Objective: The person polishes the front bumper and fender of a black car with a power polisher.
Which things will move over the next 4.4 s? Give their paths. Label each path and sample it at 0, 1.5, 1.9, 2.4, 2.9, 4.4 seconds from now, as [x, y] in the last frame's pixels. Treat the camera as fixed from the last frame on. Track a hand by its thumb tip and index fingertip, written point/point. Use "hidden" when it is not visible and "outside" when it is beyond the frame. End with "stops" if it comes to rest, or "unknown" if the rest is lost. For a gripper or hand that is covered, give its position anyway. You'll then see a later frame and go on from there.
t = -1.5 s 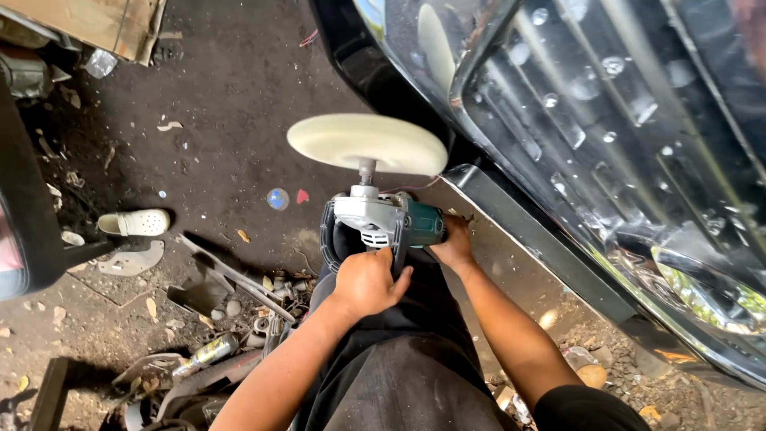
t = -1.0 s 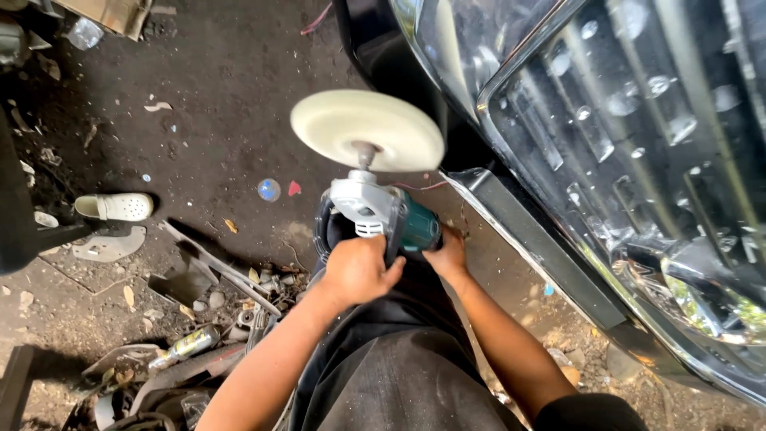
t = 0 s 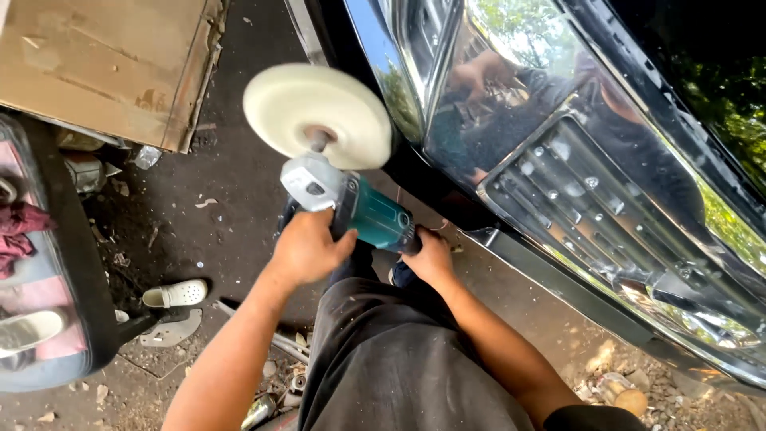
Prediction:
teal power polisher with cream foam pad: [329, 189] [416, 256] [398, 243] [424, 253] [385, 226] [331, 186]
left hand: [352, 235]/[333, 230] [438, 306]/[424, 308] [408, 282]/[397, 284] [431, 301]/[421, 299] [389, 268]/[378, 269] [322, 223]/[318, 223]
right hand: [401, 251]/[411, 231] [477, 295]/[485, 278] [465, 278]/[470, 264] [482, 287]/[494, 278] [452, 266]/[461, 254] [402, 255]/[412, 240]

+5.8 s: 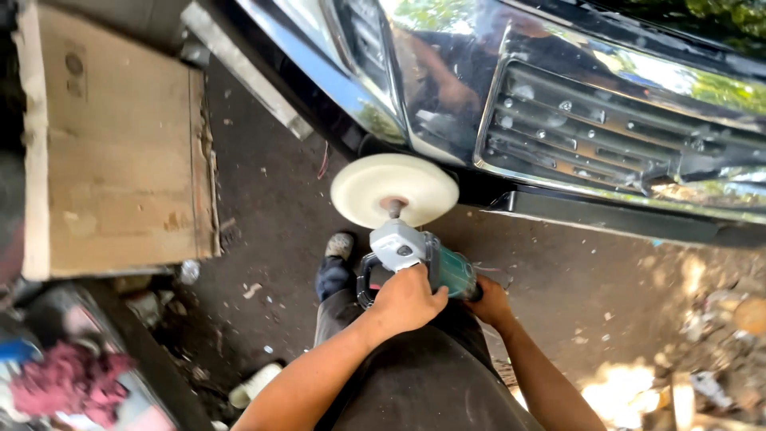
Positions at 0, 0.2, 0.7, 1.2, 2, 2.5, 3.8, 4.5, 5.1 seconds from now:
teal power polisher with cream foam pad: [402, 243] [359, 226] [337, 217] [407, 237] [437, 243] [351, 234] [396, 242] [252, 161] [349, 231]
left hand: [445, 292]/[423, 287] [390, 276]/[366, 270] [376, 281]/[353, 261] [463, 314]/[442, 313] [405, 321]/[409, 295] [309, 303]/[299, 279] [362, 304]/[362, 276] [156, 189]/[157, 170] [284, 253]/[285, 234]
right hand: [464, 299]/[470, 277] [412, 287]/[422, 267] [373, 282]/[389, 272] [381, 304]/[395, 299] [346, 284]/[364, 274] [303, 286]/[319, 283] [304, 268]/[322, 271] [230, 227]/[249, 233] [281, 267]/[298, 281]

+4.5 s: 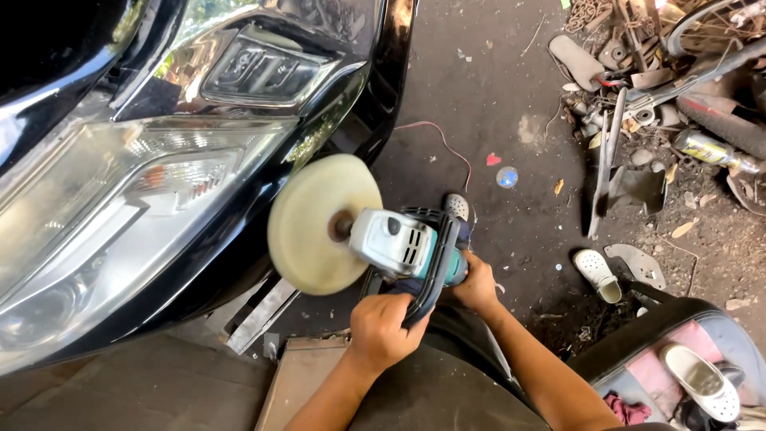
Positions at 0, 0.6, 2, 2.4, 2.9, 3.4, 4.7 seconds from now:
teal power polisher with cream foam pad: [385, 242] [450, 143] [357, 266] [427, 182] [350, 278] [313, 324] [365, 272]
left hand: [430, 306]/[411, 305] [487, 184]/[467, 185] [392, 344]/[373, 345] [454, 248]/[432, 247] [384, 367]/[367, 362] [360, 402]/[340, 401] [393, 347]/[391, 329]
right hand: [448, 275]/[453, 256] [486, 225]/[500, 208] [448, 278]/[451, 260] [463, 257]/[479, 242] [432, 289]/[437, 273] [399, 305]/[396, 288] [406, 298]/[410, 281]

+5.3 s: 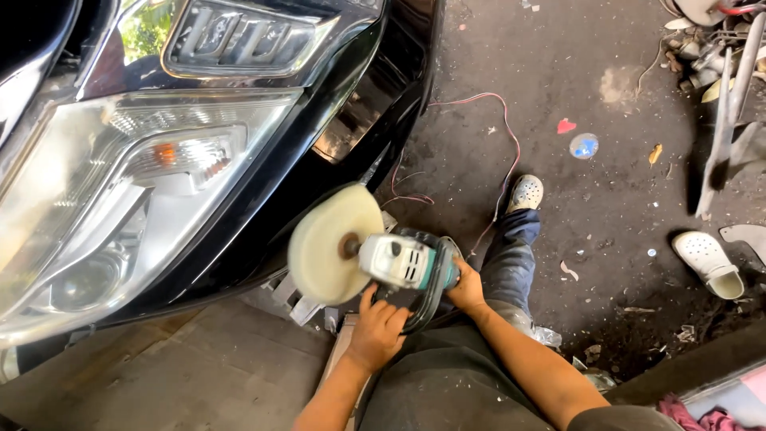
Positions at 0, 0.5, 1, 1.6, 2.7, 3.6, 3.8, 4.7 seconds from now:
teal power polisher with cream foam pad: [388, 259] [445, 184] [470, 147] [509, 21] [361, 279] [375, 252] [424, 194] [381, 266]
left hand: [401, 329]/[405, 312] [460, 239]/[465, 220] [542, 182]/[513, 172] outside [327, 377]/[310, 368] [345, 336]/[337, 334] [390, 273]/[387, 268] [335, 374]/[324, 360]
right hand: [438, 281]/[443, 262] [443, 266]/[450, 250] [464, 260]/[461, 247] [519, 165]/[512, 158] [411, 313]/[419, 296] [442, 297]/[454, 274] [479, 272]/[496, 249] [431, 320]/[444, 308]

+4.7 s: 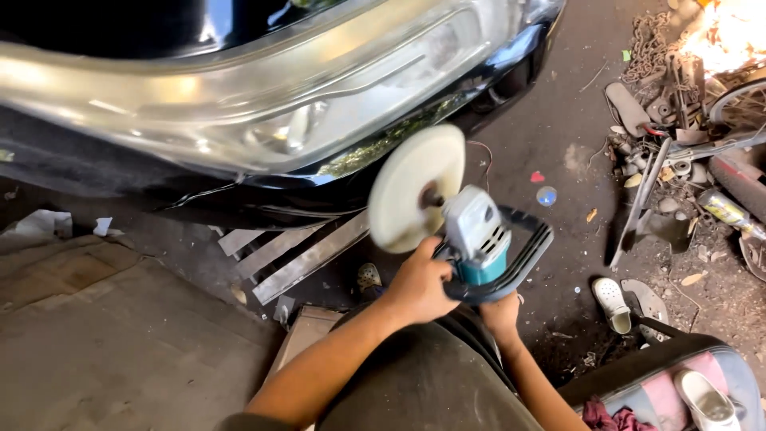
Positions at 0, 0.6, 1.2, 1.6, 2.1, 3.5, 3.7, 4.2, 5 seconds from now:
teal power polisher with cream foam pad: [472, 224] [320, 288] [338, 280] [297, 287] [410, 259] [552, 128] [506, 149] [353, 208] [581, 117]
left hand: [458, 298]/[444, 286] [310, 350]/[299, 352] [325, 351]/[310, 358] [298, 353]/[293, 356] [408, 320]/[396, 323] [591, 154]/[578, 148] [533, 207]/[516, 200] [361, 309]/[341, 296] [598, 140]/[585, 139]
right hand: [476, 290]/[487, 282] [406, 296]/[412, 281] [422, 294]/[429, 278] [398, 281]/[400, 263] [472, 270]/[479, 257] [675, 227]/[686, 196] [650, 231]/[661, 195] [526, 245]/[529, 204] [699, 216]/[721, 184]

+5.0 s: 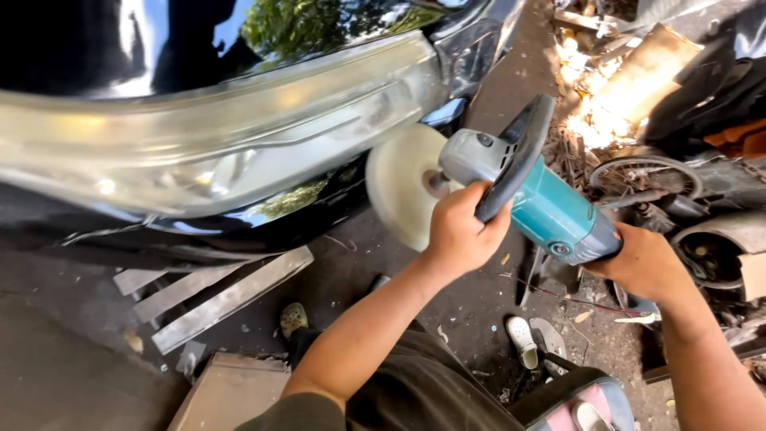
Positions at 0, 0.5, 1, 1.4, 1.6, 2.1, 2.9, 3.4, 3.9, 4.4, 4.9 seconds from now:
teal power polisher with cream foam pad: [497, 177] [550, 143] [459, 205] [365, 247] [367, 248] [456, 206] [291, 275] [443, 225] [401, 271] [282, 321] [265, 323]
left hand: [510, 200]/[500, 198] [555, 137]/[548, 135] [471, 255]/[465, 244] [364, 334]/[350, 319] [367, 338]/[353, 329] [456, 250]/[448, 241] [318, 371]/[302, 362] [458, 299]/[453, 282] [390, 369]/[404, 348] [293, 417]/[292, 410] [271, 410]/[268, 404]
right hand: [585, 265]/[599, 240] [619, 236]/[643, 217] [557, 286]/[568, 252] [498, 313]/[504, 269] [503, 316]/[510, 269] [585, 277]/[599, 246] [445, 293]/[448, 258] [541, 282]/[549, 247] [469, 297]/[480, 278] [400, 307]/[403, 287] [378, 308]/[377, 289]

